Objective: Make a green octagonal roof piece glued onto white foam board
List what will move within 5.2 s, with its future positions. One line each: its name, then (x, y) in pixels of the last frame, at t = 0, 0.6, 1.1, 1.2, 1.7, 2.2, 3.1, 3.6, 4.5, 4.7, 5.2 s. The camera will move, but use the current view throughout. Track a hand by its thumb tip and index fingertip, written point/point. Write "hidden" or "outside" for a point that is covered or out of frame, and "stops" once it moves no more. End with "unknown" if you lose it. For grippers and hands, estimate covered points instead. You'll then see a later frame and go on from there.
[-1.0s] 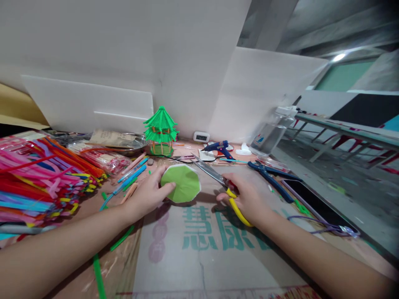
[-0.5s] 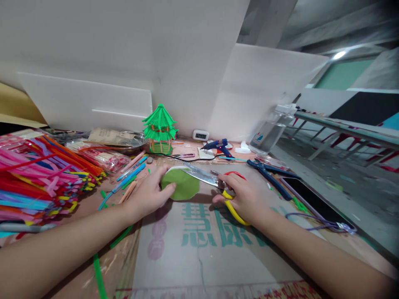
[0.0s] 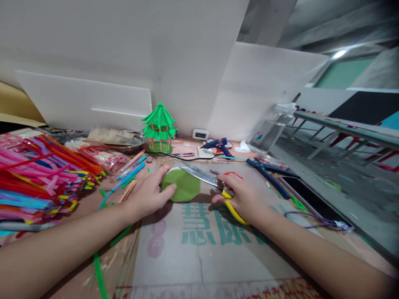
green octagon on white foam board: (181, 185) (181, 185) (179, 178) (179, 178) (178, 180) (178, 179) (179, 183) (179, 183) (176, 179) stops
left hand: (174, 184)/(176, 178) (175, 182)/(176, 176) (174, 177)/(175, 167) (174, 177)/(175, 167) (174, 177)/(174, 168) (174, 177)/(175, 168) (174, 181)/(176, 174) (174, 181)/(176, 173) unknown
right hand: (210, 199)/(217, 187) (211, 196)/(216, 185) (213, 192)/(218, 181) (213, 192)/(218, 181) (214, 190)/(218, 182) (212, 193)/(219, 185) (213, 196)/(218, 183) (213, 196)/(217, 184) (211, 199)/(214, 182) stops

